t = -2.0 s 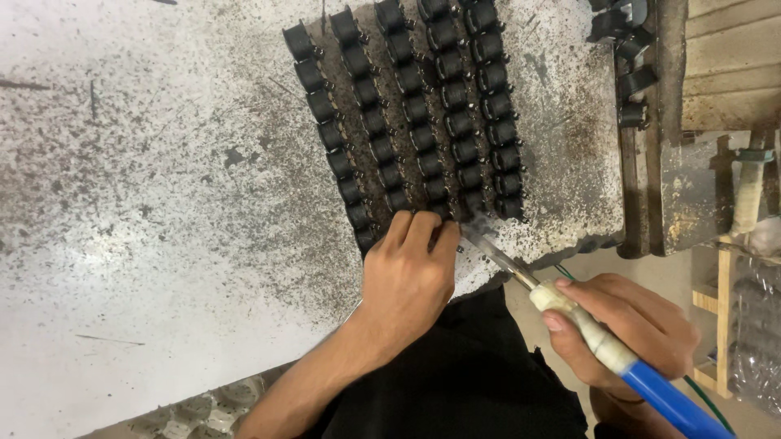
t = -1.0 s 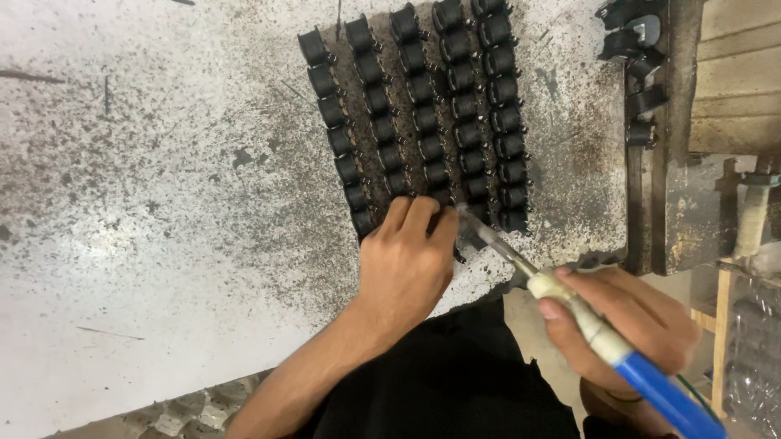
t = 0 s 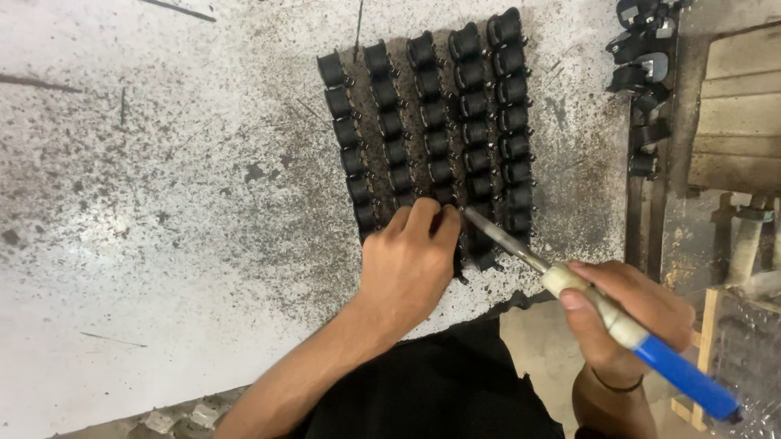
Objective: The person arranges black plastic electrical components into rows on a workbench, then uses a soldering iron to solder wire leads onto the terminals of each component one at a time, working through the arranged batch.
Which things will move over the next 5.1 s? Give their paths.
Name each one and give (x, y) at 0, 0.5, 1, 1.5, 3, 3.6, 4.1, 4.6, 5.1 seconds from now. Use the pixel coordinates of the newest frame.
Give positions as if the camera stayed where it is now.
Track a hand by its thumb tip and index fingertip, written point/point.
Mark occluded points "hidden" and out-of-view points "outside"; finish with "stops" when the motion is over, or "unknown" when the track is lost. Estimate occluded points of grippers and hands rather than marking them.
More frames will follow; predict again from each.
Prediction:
soldering iron with blue and cream handle: (596, 306) (604, 271) (591, 292) (609, 242) (607, 214) (600, 217) (607, 173) (609, 164) (629, 159)
thin silver solder wire: (452, 203) (451, 180) (451, 177) (452, 175) hidden hidden hidden hidden hidden
left hand: (432, 244)/(445, 213) (425, 214)/(434, 181) (434, 219)/(445, 194) (423, 191)/(430, 169) (403, 158)/(430, 99) (437, 168)/(443, 140) (411, 123)/(425, 81) (432, 138)/(436, 114) (394, 78)/(415, 58)
right hand: (560, 283)/(578, 258) (592, 263)/(598, 236) (553, 271)/(568, 244) (610, 241)/(624, 215) (598, 205)/(609, 183) (553, 195)/(577, 168) (599, 160)/(597, 146) (575, 150)/(588, 131) (610, 145)/(614, 129)

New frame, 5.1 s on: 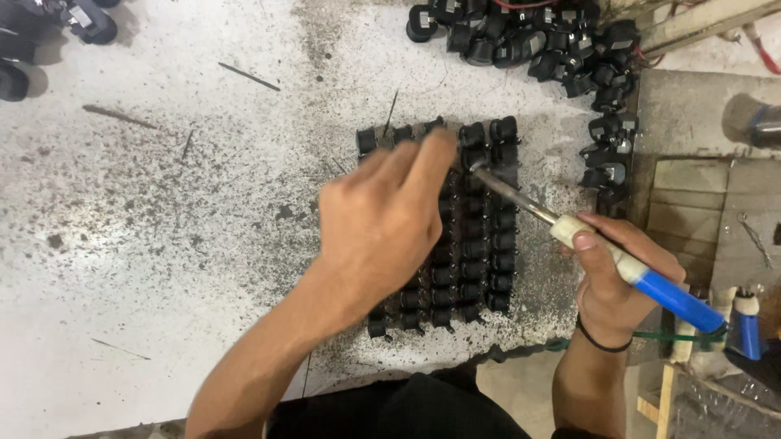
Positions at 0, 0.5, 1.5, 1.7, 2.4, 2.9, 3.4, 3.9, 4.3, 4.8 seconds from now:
soldering iron with blue and cream handle: (594, 246) (593, 264) (580, 243) (578, 245) (580, 219) (576, 215) (597, 213) (549, 206) (548, 201) (554, 229)
thin silver solder wire: hidden hidden hidden hidden hidden hidden (407, 111) (409, 132) (410, 147) (412, 166)
left hand: (417, 158)/(437, 147) (436, 163)/(429, 133) (430, 184)/(440, 172) (434, 193)/(443, 179) (432, 164)/(441, 149) (439, 172)/(447, 152) (386, 141)/(398, 122) (402, 170)/(406, 159) (411, 168)/(419, 143) (379, 181)/(396, 155)
right hand: (580, 234)/(584, 221) (589, 257)/(586, 241) (561, 230)/(571, 214) (554, 230)/(567, 215) (564, 208)/(570, 194) (553, 199)/(563, 186) (590, 195)/(593, 175) (527, 195)/(536, 174) (514, 182)/(526, 167) (542, 215)/(548, 194)

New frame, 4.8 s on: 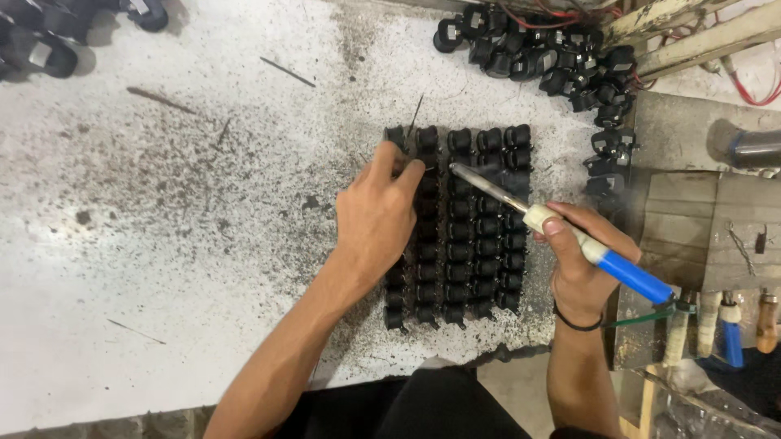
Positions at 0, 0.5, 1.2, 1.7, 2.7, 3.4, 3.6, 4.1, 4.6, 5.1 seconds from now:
soldering iron with blue and cream handle: (561, 232) (557, 209) (557, 203) (559, 236) (554, 231) (549, 269) (552, 268) (550, 268) (553, 279) (551, 299)
left hand: (398, 181)/(416, 157) (420, 172)/(428, 156) (423, 169)/(430, 154) (412, 194)/(421, 171) (431, 177)/(434, 164) (419, 221)/(428, 197) (421, 221)/(427, 199) (428, 226)/(433, 202) (399, 217)/(407, 197) (420, 246)/(429, 223)
right hand: (551, 218)/(555, 199) (535, 196)/(545, 180) (533, 187)/(541, 172) (550, 222)/(550, 210) (535, 212)/(543, 203) (536, 257)/(545, 240) (539, 256)/(545, 241) (527, 248)/(539, 235) (547, 271)/(550, 249) (530, 283)/(545, 264)

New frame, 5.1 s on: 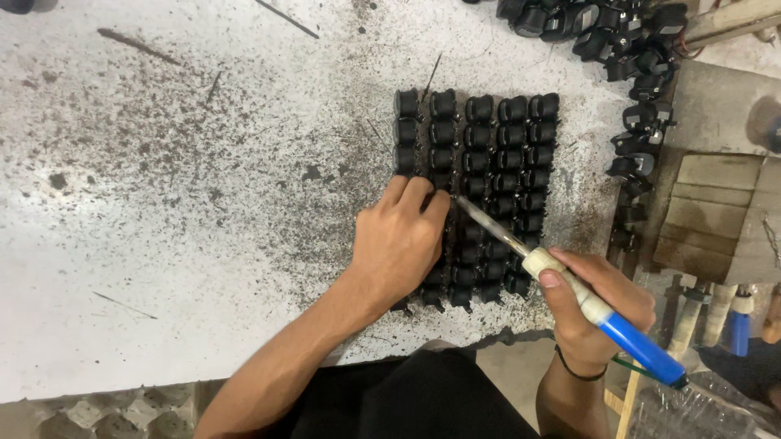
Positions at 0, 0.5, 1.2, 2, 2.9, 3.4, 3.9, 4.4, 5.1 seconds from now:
soldering iron with blue and cream handle: (566, 285) (568, 284) (564, 309) (552, 315) (556, 335) (553, 339) (549, 340) (556, 354) (550, 366)
thin silver solder wire: hidden hidden (447, 220) hidden hidden hidden hidden (439, 262) (436, 276)
left hand: (428, 222)/(439, 198) (430, 224)/(441, 199) (422, 234)/(433, 214) (432, 241)/(443, 219) (423, 275)/(436, 243) (426, 268)/(437, 246) (439, 250)/(442, 238) (413, 278)/(428, 256) (429, 288)/(443, 264)
right hand: (545, 268)/(562, 248) (542, 261)/(559, 242) (554, 297)/(561, 278) (525, 293)/(543, 271) (539, 321)/(552, 301) (530, 323)/(548, 300) (520, 324)/(541, 301) (541, 340)/(554, 320) (525, 343)/(548, 324)

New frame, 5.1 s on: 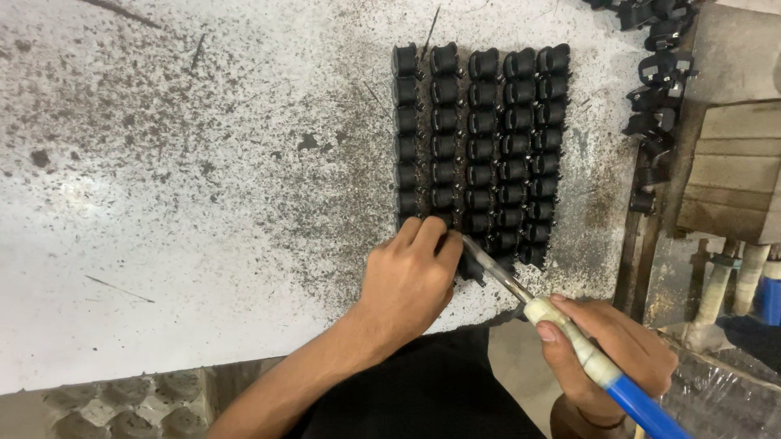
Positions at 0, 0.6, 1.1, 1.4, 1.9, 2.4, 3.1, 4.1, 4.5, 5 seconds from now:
soldering iron with blue and cream handle: (571, 338) (582, 358) (566, 367) (560, 366) (575, 368) (571, 384) (559, 392) (653, 377) (691, 352) (714, 266)
left hand: (437, 265)/(451, 239) (416, 290)/(431, 259) (435, 290)/(445, 263) (435, 285)/(449, 262) (409, 295)/(430, 268) (426, 301)/(439, 281) (439, 301)/(450, 276) (370, 213)/(367, 187) (345, 184)/(328, 142) (352, 175)/(354, 140)
right hand: (543, 314)/(566, 293) (565, 347)/(574, 321) (547, 348)/(569, 327) (527, 350)/(542, 338) (554, 356)/(570, 327) (552, 370)/(568, 345) (523, 370)/(537, 376) (637, 346)/(626, 334) (711, 345)/(685, 313) (679, 274)/(702, 267)

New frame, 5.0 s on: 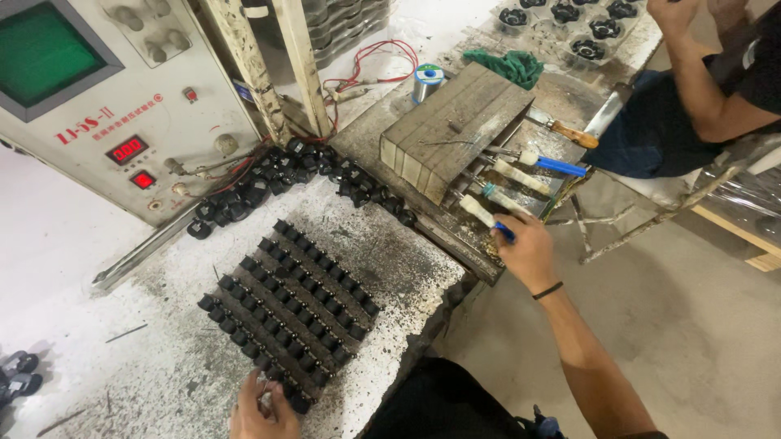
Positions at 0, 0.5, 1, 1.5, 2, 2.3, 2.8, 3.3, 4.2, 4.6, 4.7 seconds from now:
cream soldering iron with teal collar: (503, 200) (554, 238) (348, 340) (404, 338) (457, 394) (444, 392) (434, 389) (420, 405) (411, 385) (424, 346) (427, 348)
thin silver solder wire: hidden hidden hidden outside (334, 404) (338, 405) hidden hidden hidden (272, 432) (277, 392)
left hand: (270, 379)/(251, 360) (257, 433)/(258, 420) (350, 359)/(356, 355) outside/(293, 429) (331, 435)/(324, 410) (339, 432)/(330, 409) (340, 434)/(331, 407) (350, 435)/(335, 405) (335, 420)/(327, 394) (275, 436)/(259, 417) (273, 433)/(260, 403)
right hand: (484, 224)/(489, 208) (545, 239)/(554, 227) (390, 372)/(383, 351) (415, 355)/(385, 326) (446, 404)/(429, 377) (432, 401)/(416, 373) (421, 399)/(403, 370) (408, 414)/(390, 389) (398, 399)/(385, 381) (412, 358)/(399, 333) (417, 356)/(406, 330)

